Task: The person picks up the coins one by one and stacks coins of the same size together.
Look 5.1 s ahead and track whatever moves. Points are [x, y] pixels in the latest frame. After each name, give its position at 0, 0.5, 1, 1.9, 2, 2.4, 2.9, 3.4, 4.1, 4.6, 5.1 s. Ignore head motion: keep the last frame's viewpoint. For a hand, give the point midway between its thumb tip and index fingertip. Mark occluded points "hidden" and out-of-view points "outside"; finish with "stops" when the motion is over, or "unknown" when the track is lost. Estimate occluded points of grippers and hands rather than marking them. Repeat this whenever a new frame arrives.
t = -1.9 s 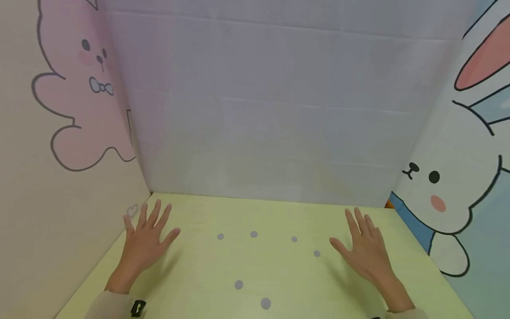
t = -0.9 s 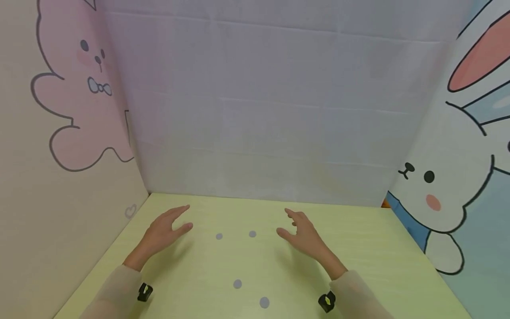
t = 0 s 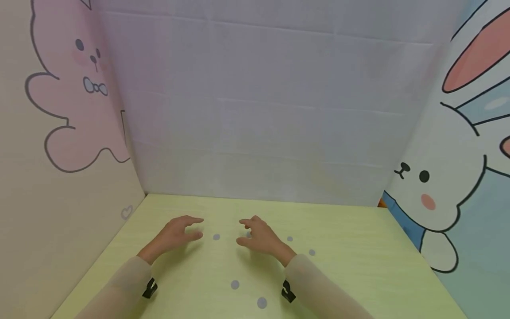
medium silver coin: [216, 237] [216, 237] [216, 237] [216, 240] [216, 241] [216, 245] [215, 252] [213, 258] [212, 264] [210, 268] [210, 269]
left hand: [201, 227] [205, 233] [209, 236] [213, 239] [213, 240] [213, 245] [211, 251] [210, 257] [208, 264] [206, 268] [207, 270]
right hand: [236, 231] [225, 237] [221, 238] [219, 242] [220, 243] [218, 245] [216, 252] [214, 258] [213, 264] [211, 269] [213, 268]

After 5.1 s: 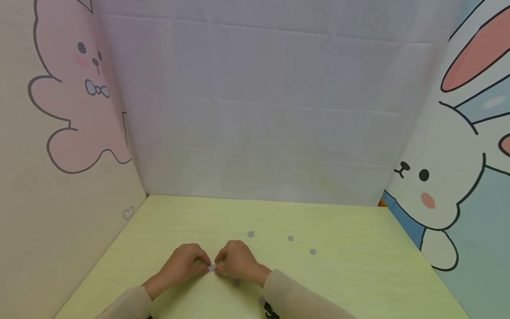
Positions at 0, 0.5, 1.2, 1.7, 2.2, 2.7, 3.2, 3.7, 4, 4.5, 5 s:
medium silver coin: [237, 284] [237, 284] [237, 284] [237, 284] [236, 285] [235, 279] [225, 269] [217, 268] [214, 267] stops
right hand: [215, 268] [228, 267] [235, 284] [235, 286] [234, 285] [233, 279] [224, 268] [217, 267] [215, 268] stops

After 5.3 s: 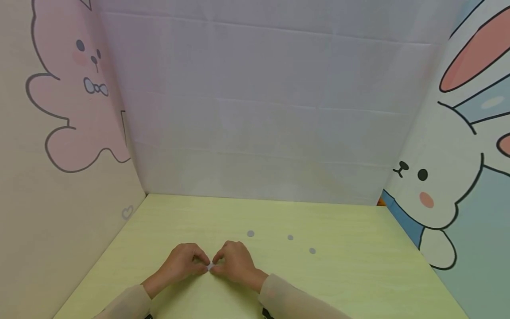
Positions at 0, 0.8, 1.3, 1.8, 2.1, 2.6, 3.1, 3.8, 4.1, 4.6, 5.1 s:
large silver coin: [250, 234] [250, 234] [250, 234] [250, 234] [250, 234] [250, 234] [250, 234] [251, 237] [251, 241] [249, 251] [247, 258]
right hand: [211, 267] [212, 268] [212, 268] [215, 266] [226, 256] [246, 235] [250, 233] [248, 237] [249, 240] [247, 251] [246, 258]

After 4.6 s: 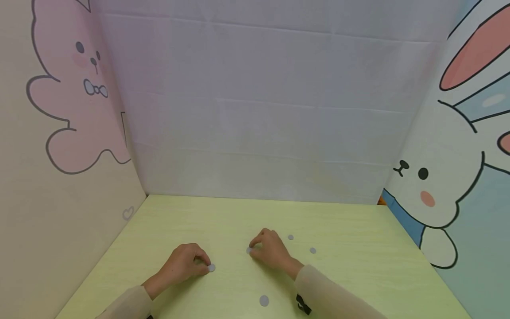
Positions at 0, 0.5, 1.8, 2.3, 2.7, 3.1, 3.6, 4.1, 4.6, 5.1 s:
large silver coin: [249, 251] [247, 258] [244, 267] stops
left hand: [208, 269] [208, 269] [209, 269] [208, 269] [215, 265] [230, 265] [238, 268] stops
right hand: [248, 251] [246, 258] [242, 267] [243, 268] [245, 268] [245, 268] [244, 268] [245, 268] [248, 268] [260, 284]

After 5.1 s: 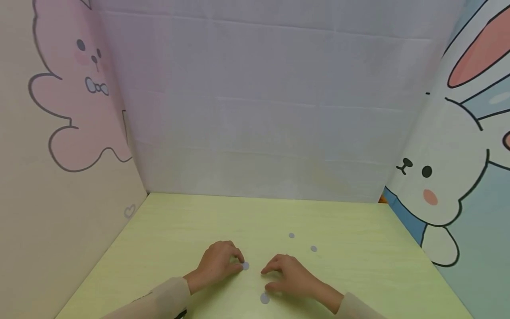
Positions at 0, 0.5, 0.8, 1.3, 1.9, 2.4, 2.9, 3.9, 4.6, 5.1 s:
large silver coin: [265, 299] [265, 299] [265, 299] [265, 299] [264, 286] [258, 268] [253, 266] [247, 265] stops
right hand: [261, 281] [264, 299] [263, 300] [263, 299] [262, 286] [257, 269] [251, 267] [246, 266] stops

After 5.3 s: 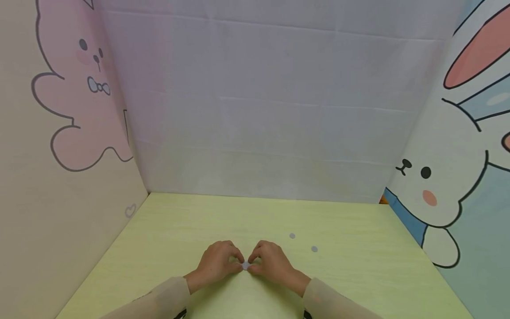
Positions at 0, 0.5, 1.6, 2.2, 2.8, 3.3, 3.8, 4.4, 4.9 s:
small silver coin: [292, 236] [292, 236] [292, 236] [292, 236] [292, 236] [293, 235] [291, 239] [290, 248] [288, 256]
right hand: [247, 266] [247, 266] [262, 257] [290, 234] [292, 235] [291, 236] [290, 240] [289, 249] [286, 257]

